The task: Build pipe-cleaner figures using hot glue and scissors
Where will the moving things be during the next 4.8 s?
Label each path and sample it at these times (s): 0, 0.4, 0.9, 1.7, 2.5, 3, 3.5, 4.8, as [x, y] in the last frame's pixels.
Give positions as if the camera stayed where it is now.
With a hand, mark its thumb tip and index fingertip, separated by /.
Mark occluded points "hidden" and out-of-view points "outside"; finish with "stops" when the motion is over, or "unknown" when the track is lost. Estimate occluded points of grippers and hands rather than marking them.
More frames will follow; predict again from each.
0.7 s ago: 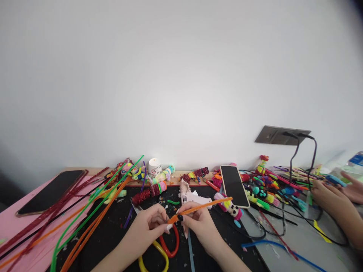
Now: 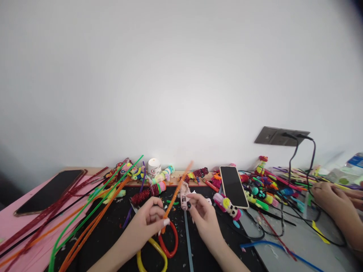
orange pipe cleaner: [175, 195] [150, 186] [135, 189] [130, 195] [129, 194] [127, 193] [129, 190] [186, 211]
pale pink hot glue gun: [186, 196] [187, 198] [190, 200] [188, 205] [188, 204] [189, 205] [189, 198] [186, 198]
left hand: [169, 219]/[165, 211] [162, 206]/[163, 201] [157, 202]/[160, 197] [157, 204]/[159, 199] [156, 202]/[158, 197] [154, 201]/[155, 195] [154, 199]/[155, 193] [174, 240]/[167, 228]
right hand: [189, 207]/[186, 198] [198, 208]/[193, 192] [190, 208]/[187, 204] [183, 214]/[182, 212] [185, 214]/[184, 217] [185, 213]/[182, 212] [194, 206]/[190, 196] [180, 216]/[185, 219]

